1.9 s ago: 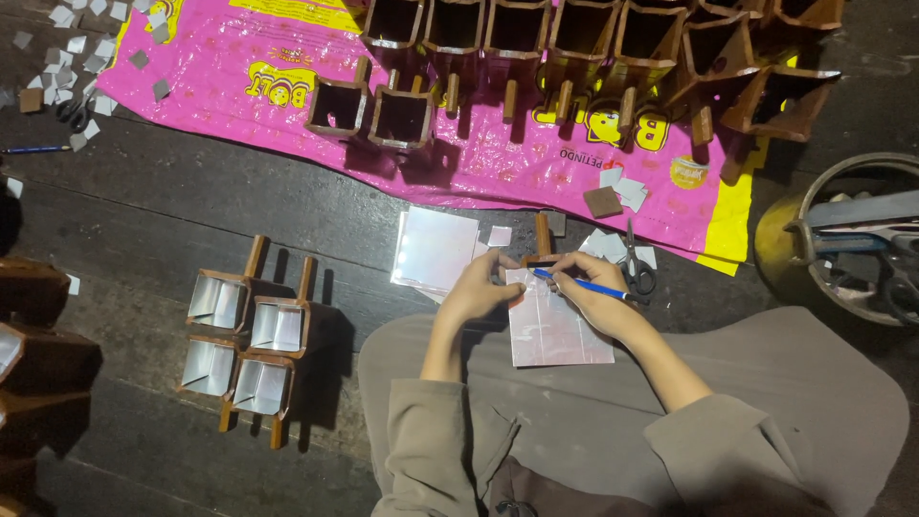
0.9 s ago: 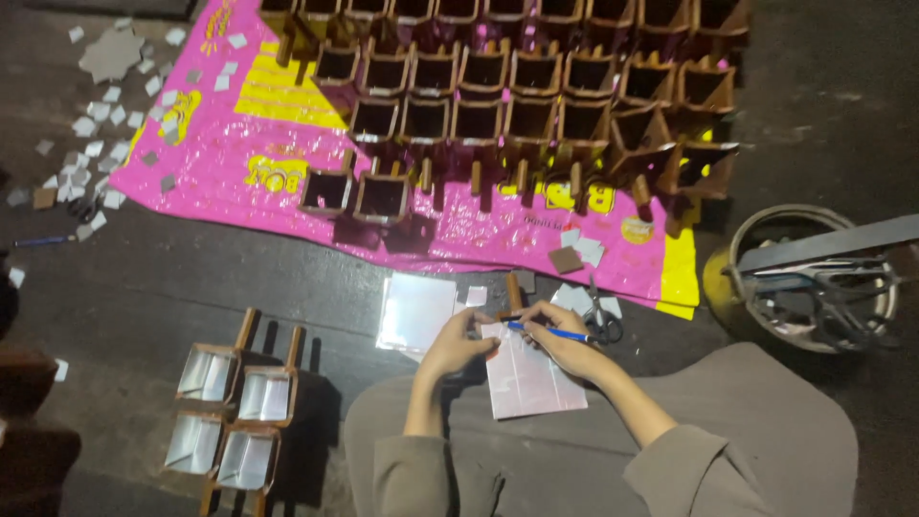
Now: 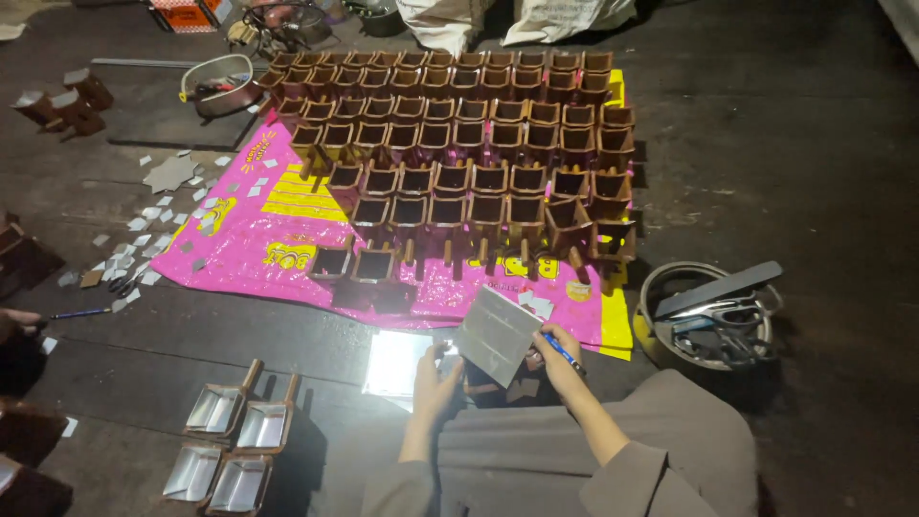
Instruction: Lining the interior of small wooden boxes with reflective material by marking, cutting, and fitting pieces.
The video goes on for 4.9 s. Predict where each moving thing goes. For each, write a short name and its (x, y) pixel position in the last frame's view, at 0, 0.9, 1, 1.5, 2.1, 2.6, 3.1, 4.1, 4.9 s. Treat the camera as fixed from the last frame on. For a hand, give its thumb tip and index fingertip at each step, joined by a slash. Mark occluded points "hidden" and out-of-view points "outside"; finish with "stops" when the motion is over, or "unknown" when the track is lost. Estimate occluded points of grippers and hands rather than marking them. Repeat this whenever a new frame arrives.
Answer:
square silver reflective sheet: (497, 336) (519, 345) (517, 355) (498, 394) stops
blue pen: (561, 352) (597, 366) (593, 367) (551, 368) (535, 375) (534, 375) (556, 370) (541, 373) (542, 373)
small wooden box with handle: (484, 385) (481, 381) (479, 389) (486, 352) stops
left hand: (464, 364)/(446, 347) (463, 382)/(453, 382) (455, 380)/(451, 374) (455, 389)/(439, 378) (477, 386)/(457, 377) (475, 387)/(461, 374) stops
right hand: (538, 333)/(538, 333) (563, 349)/(568, 352) (559, 353)/(563, 356) (523, 361)/(523, 355) (517, 362)/(517, 358) (515, 362)/(519, 361) (537, 344)/(535, 339) (515, 364)/(514, 360) (517, 365)/(517, 363)

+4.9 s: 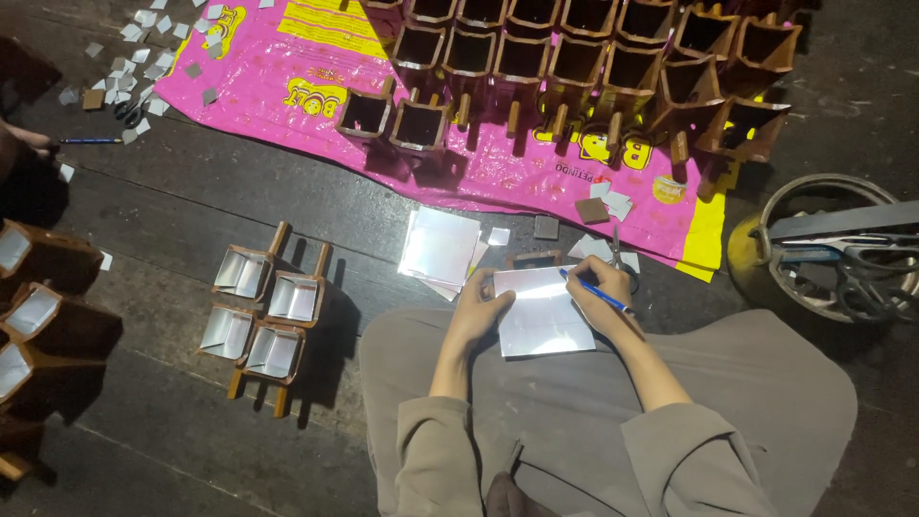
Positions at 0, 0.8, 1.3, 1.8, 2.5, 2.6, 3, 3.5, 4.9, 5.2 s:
square silver reflective sheet: (544, 312) (546, 312) (546, 312) (543, 313) (545, 315) (544, 314) (545, 316) (545, 316) (515, 280) (496, 272)
blue pen: (600, 294) (602, 294) (582, 294) (568, 301) (571, 301) (571, 303) (567, 300) (567, 300) (610, 290) (597, 275)
black-handled scissors: (619, 261) (619, 261) (619, 261) (619, 261) (619, 261) (619, 261) (619, 261) (619, 261) (619, 261) (636, 277)
left hand: (514, 296)/(504, 275) (512, 295)/(505, 275) (516, 297)/(507, 276) (517, 299)/(510, 278) (515, 298)/(508, 277) (518, 298)/(509, 277) (517, 298)/(510, 278) (517, 299)/(510, 278) (506, 301)/(489, 288) (490, 302)/(489, 300)
right hand: (571, 281)/(571, 278) (576, 281)/(572, 277) (558, 284)/(555, 271) (547, 294)/(539, 287) (550, 294)/(540, 292) (550, 300)/(544, 298) (548, 294)/(539, 287) (549, 294)/(540, 291) (607, 311)/(628, 299) (630, 299)/(640, 277)

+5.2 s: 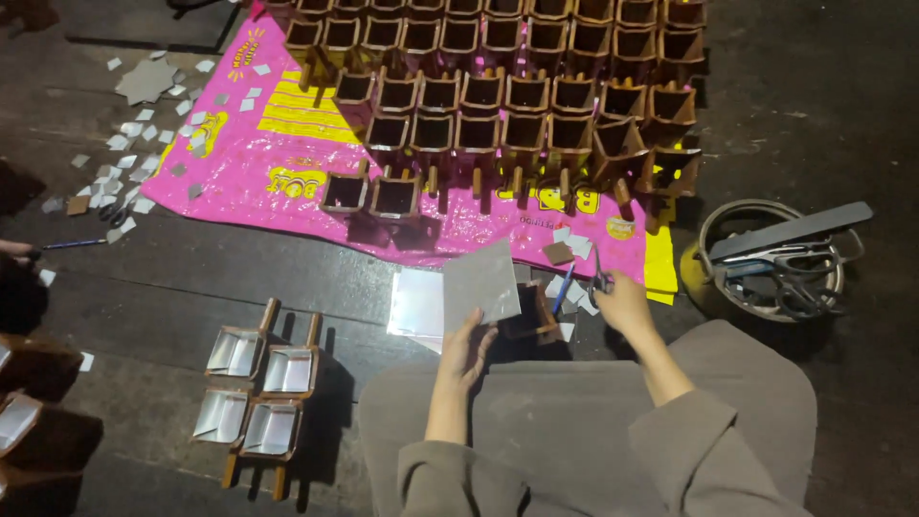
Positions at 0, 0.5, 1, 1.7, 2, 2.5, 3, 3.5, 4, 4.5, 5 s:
square silver reflective sheet: (481, 286) (472, 246) (483, 242) (492, 245) (494, 246) (495, 245) (505, 249) (507, 246) (507, 247) (486, 238) (501, 235)
black-handled scissors: (600, 277) (557, 303) (557, 314) (559, 311) (559, 311) (562, 313) (562, 307) (564, 308) (561, 308) (552, 313) (551, 312)
left hand: (480, 312)/(478, 313) (489, 257)/(479, 269) (497, 254)/(499, 266) (504, 262)/(506, 274) (504, 261)/(511, 277) (506, 265)/(509, 273) (517, 267)/(518, 275) (519, 270)/(521, 272) (525, 269)/(524, 274) (486, 266)/(486, 268) (487, 265)/(486, 258)
right hand: (598, 297)/(604, 277) (554, 310)/(549, 290) (556, 315)/(544, 300) (558, 318)/(548, 298) (559, 318)/(549, 299) (559, 321)/(552, 300) (560, 307)/(549, 293) (556, 312)/(550, 292) (553, 311)/(546, 293) (550, 318)/(542, 300) (550, 320)/(541, 300)

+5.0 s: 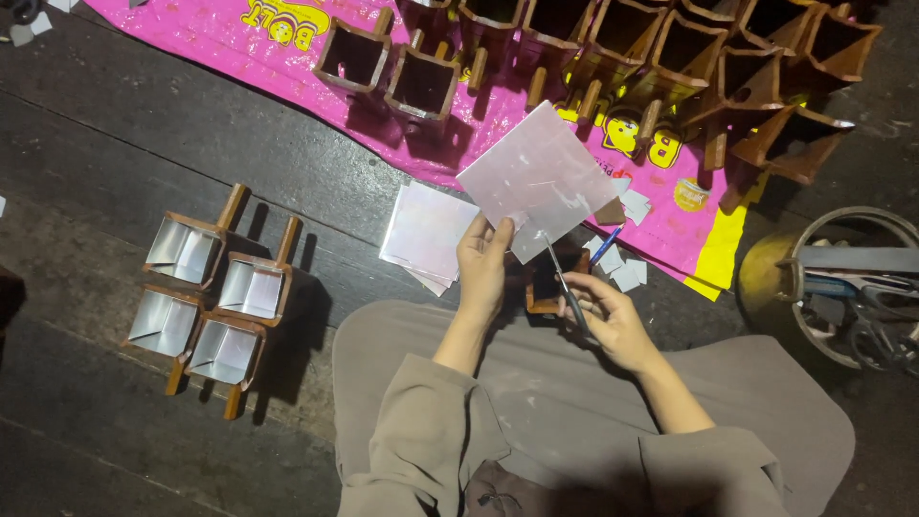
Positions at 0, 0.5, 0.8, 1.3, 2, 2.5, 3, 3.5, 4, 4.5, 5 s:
square silver reflective sheet: (537, 181) (550, 179) (553, 180) (558, 182) (558, 181) (572, 191) (568, 190) (571, 190) (568, 187) (509, 176) (552, 200)
black-handled scissors: (566, 287) (569, 291) (570, 292) (571, 293) (572, 288) (580, 292) (580, 286) (579, 285) (578, 284) (566, 292) (603, 270)
left hand: (509, 219)/(507, 205) (524, 231)/(515, 205) (526, 230)/(517, 207) (530, 231)/(524, 210) (532, 235)/(523, 211) (546, 238)/(539, 215) (545, 240)/(537, 217) (544, 241)/(536, 218) (538, 237)/(536, 229) (529, 216)/(520, 232) (526, 240)/(530, 252)
right hand: (568, 309)/(562, 277) (571, 311)/(564, 277) (570, 311)/(564, 278) (571, 312)/(565, 278) (572, 308)/(568, 278) (577, 307)/(572, 273) (577, 305)/(575, 274) (576, 304)/(575, 271) (577, 303)/(573, 272) (562, 319)/(565, 279) (613, 285)/(601, 254)

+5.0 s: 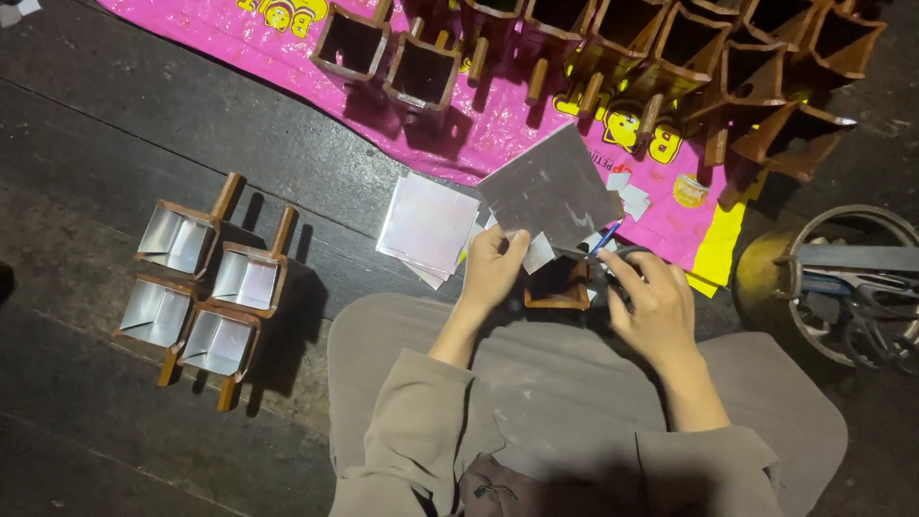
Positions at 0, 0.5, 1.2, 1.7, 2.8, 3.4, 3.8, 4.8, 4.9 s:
black-handled scissors: (600, 267) (597, 272) (581, 281) (579, 279) (573, 280) (589, 266) (576, 276) (583, 262) (585, 259)
left hand: (524, 235)/(528, 248) (526, 236)/(526, 256) (529, 223)/(538, 246) (528, 219)/(538, 245) (543, 230)/(542, 257) (533, 228)/(532, 259) (538, 234)/(541, 256) (528, 225)/(537, 246) (525, 227)/(535, 249)
right hand: (610, 282)/(599, 251) (611, 290)/(599, 259) (584, 306)/(585, 274) (586, 294)/(574, 274) (574, 298)/(566, 273) (596, 287)/(592, 257) (572, 301)/(574, 268) (592, 286)/(587, 255) (601, 282)/(591, 254)

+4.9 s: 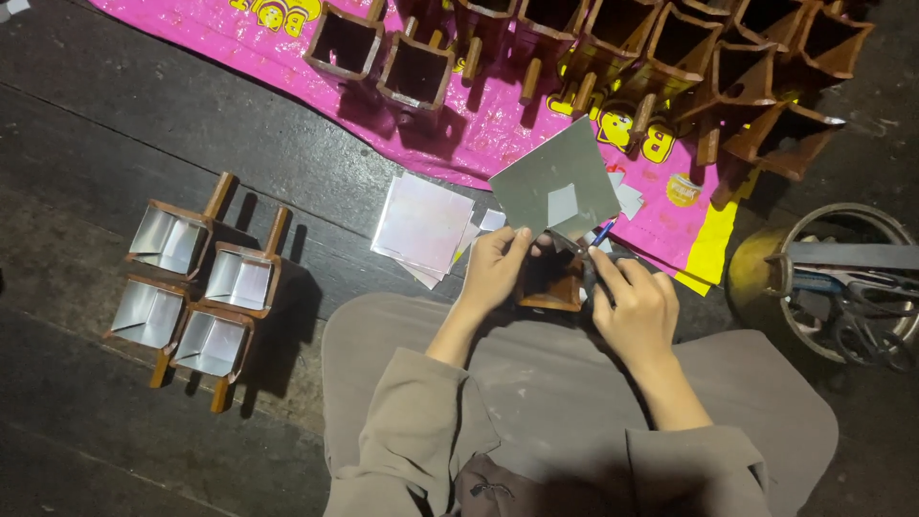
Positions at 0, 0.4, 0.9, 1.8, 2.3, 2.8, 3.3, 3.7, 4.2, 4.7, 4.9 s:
square silver reflective sheet: (556, 182) (553, 179) (559, 176) (540, 164) (539, 169) (505, 186) (495, 193) (505, 197) stops
black-handled scissors: (584, 258) (582, 273) (581, 278) (614, 268) (595, 270) (559, 288) (564, 290) (558, 297) stops
left hand: (525, 225)/(535, 248) (538, 233)/(545, 250) (538, 228)/(546, 245) (510, 215)/(523, 227) (503, 214)/(515, 230) (509, 217)/(511, 225) (525, 214)/(515, 233) (532, 219)/(524, 234) stops
right hand: (601, 281)/(591, 253) (578, 298)/(582, 266) (587, 292)/(567, 266) (622, 262)/(606, 263) (578, 285)/(586, 254) (550, 312)/(556, 277) (553, 309)/(553, 275) stops

